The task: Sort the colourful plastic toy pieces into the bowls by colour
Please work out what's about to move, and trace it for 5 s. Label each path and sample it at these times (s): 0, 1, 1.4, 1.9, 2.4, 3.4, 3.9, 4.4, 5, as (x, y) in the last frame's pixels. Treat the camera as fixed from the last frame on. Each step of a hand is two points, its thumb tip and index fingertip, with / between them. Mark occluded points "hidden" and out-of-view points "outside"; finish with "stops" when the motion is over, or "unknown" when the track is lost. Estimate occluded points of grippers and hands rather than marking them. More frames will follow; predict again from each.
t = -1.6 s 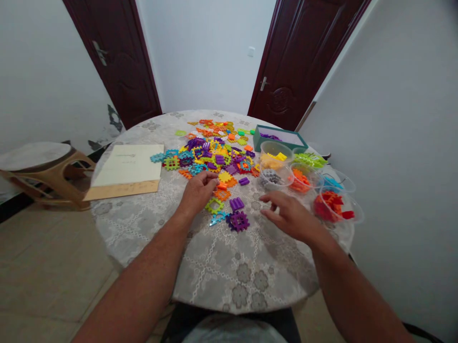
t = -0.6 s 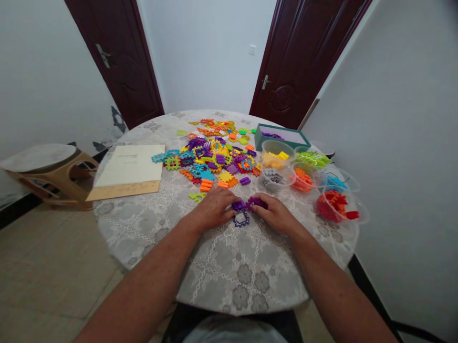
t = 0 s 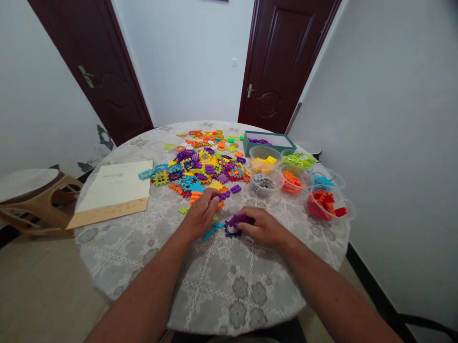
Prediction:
purple gear piece: (240, 219) (227, 221) (230, 212) (220, 200) (222, 201) (235, 206) (234, 206) (233, 206) (237, 205)
purple ridged block: (224, 195) (227, 204) (227, 204) (212, 195) (215, 196) (229, 205) (230, 203) hidden hidden
dark purple square frame piece: (233, 230) (233, 230) (233, 230) (233, 230) (243, 217) (237, 211) (236, 213) (235, 212) hidden
left hand: (218, 198)/(221, 198) (230, 212)/(230, 201) (230, 210)/(230, 200) (219, 200)/(220, 193) (222, 202)/(221, 195) (233, 218)/(232, 200) (231, 213)/(231, 199) stops
right hand: (239, 226)/(235, 225) (233, 223)/(221, 214) (238, 217)/(230, 213) (235, 228)/(231, 211) (239, 217)/(237, 213) (238, 213)/(236, 202) (236, 214)/(233, 208) (237, 211)/(232, 203) (236, 211)/(235, 208)

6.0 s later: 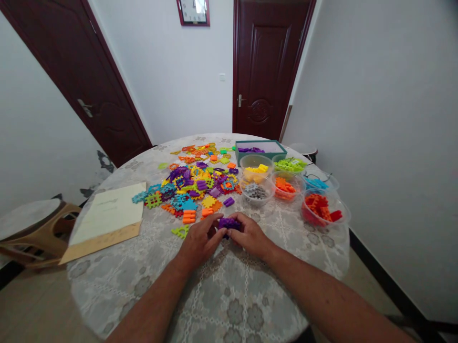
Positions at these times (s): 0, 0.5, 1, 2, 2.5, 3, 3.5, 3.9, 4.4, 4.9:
purple gear piece: (230, 224) (231, 223) (233, 224) (234, 218) (233, 220) (237, 216) (238, 213) (240, 213) (254, 184) (244, 185)
left hand: (223, 230)/(223, 217) (223, 228)/(224, 216) (218, 223)/(220, 216) (197, 216)/(200, 213) (187, 211)/(192, 212) unknown
right hand: (227, 232)/(226, 225) (229, 232)/(227, 225) (230, 230)/(229, 223) (234, 224)/(231, 219) (233, 226)/(229, 221) (235, 221)/(234, 216) (235, 219)/(236, 214) (237, 216)/(238, 211) (250, 189)/(252, 179) (245, 191)/(243, 179)

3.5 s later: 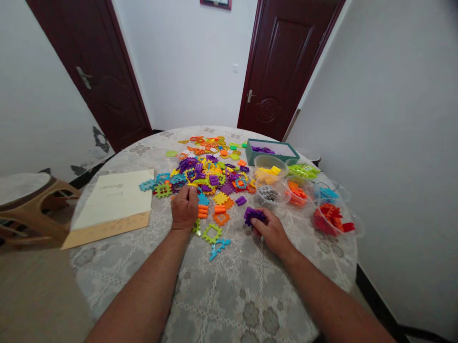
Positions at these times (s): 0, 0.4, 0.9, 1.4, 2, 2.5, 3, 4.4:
purple gear piece: (254, 215) (257, 215) (278, 189) (270, 189) (269, 193) (281, 163) (268, 145) hidden
right hand: (252, 221)/(252, 216) (254, 218)/(253, 213) (275, 194)/(275, 183) (270, 195)/(270, 182) (265, 197)/(265, 190) (276, 168)/(276, 163) (267, 141)/(273, 138) (232, 183)/(230, 181)

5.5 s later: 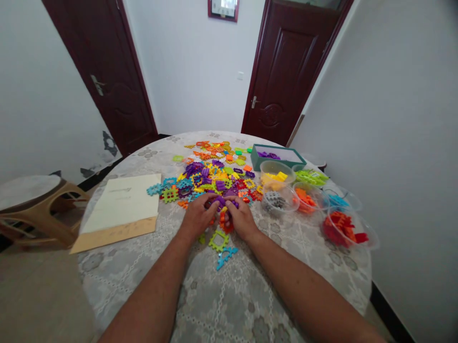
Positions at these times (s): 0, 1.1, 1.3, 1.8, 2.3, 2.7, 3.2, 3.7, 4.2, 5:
bunch of purple toy pieces: (220, 202) (213, 199) (215, 198) (220, 199) (204, 194) (203, 195) (208, 196) (229, 215) (238, 220) (268, 155)
left hand: (219, 203)/(220, 198) (218, 201)/(216, 193) (219, 202)/(217, 193) (221, 204)/(219, 192) (208, 197)/(204, 189) (206, 197)/(203, 188) (213, 199)/(210, 191) (228, 215)/(230, 203) (231, 220)/(236, 209) (224, 221)/(230, 209)
right hand: (227, 202)/(224, 201) (230, 202)/(231, 204) (230, 206)/(229, 203) (222, 210)/(222, 192) (230, 204)/(223, 191) (224, 191)/(215, 180) (224, 201)/(222, 187) (235, 223)/(229, 208) (238, 228)/(232, 218) (274, 143)/(276, 145)

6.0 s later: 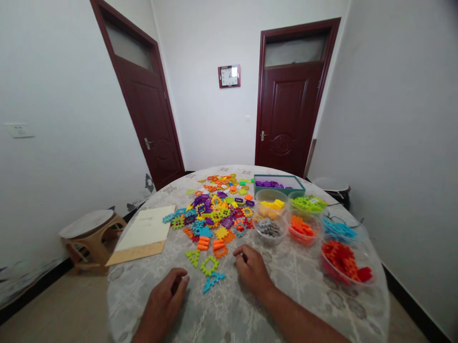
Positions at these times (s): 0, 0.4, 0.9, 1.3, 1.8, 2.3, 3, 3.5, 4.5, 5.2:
lime green square frame piece: (209, 265) (209, 265) (209, 265) (209, 265) (209, 265) (209, 265) (209, 265) (209, 265) (209, 265) (218, 264)
lime green triangle piece: (193, 257) (193, 257) (193, 257) (193, 257) (193, 257) (193, 257) (193, 257) (197, 254) (205, 262) (216, 260)
light blue triangle piece: (212, 281) (212, 281) (212, 281) (212, 281) (212, 281) (212, 281) (212, 281) (212, 281) (223, 281) (232, 277)
left hand: (187, 277)/(187, 277) (197, 284)/(192, 287) (200, 283)/(193, 287) (200, 284)/(194, 289) (197, 284)/(192, 289) (197, 285)/(193, 289) (206, 285)/(218, 270) (206, 271)/(204, 262) (207, 271)/(207, 254) (211, 271)/(217, 245)
right hand: (240, 259)/(233, 257) (237, 264)/(229, 262) (235, 264)/(228, 262) (240, 262)/(233, 262) (239, 263)/(233, 265) (239, 264)/(233, 265) (236, 269)/(230, 269) (233, 267)/(228, 264) (235, 267)/(229, 268) (226, 277)/(223, 276)

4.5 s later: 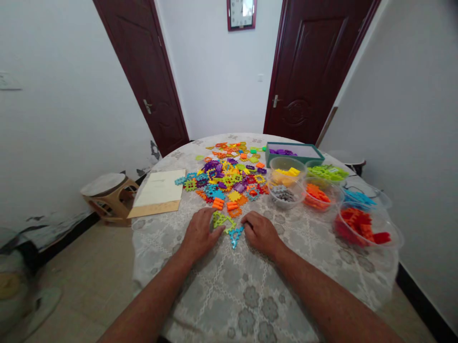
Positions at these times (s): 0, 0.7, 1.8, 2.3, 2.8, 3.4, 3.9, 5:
lime green square frame piece: (228, 225) (230, 222) (236, 221) (231, 221) (241, 213) (259, 202) (276, 192) hidden
lime green triangle piece: (218, 219) (228, 218) (233, 220) (227, 221) (238, 213) (257, 202) (274, 193) hidden
light blue triangle piece: (235, 235) (245, 232) stops
left hand: (221, 227)/(220, 212) (225, 227)/(230, 206) (230, 227)/(233, 221) (231, 229)/(229, 217) (243, 221)/(239, 212) (257, 206)/(258, 201) (242, 192)/(241, 194) (217, 199)/(219, 197)
right hand: (248, 225)/(242, 226) (239, 233)/(236, 232) (254, 219)/(244, 216) (253, 219)/(244, 216) (249, 213)/(245, 211) (258, 205)/(256, 201) (278, 196)/(275, 191) (269, 212)/(264, 205)

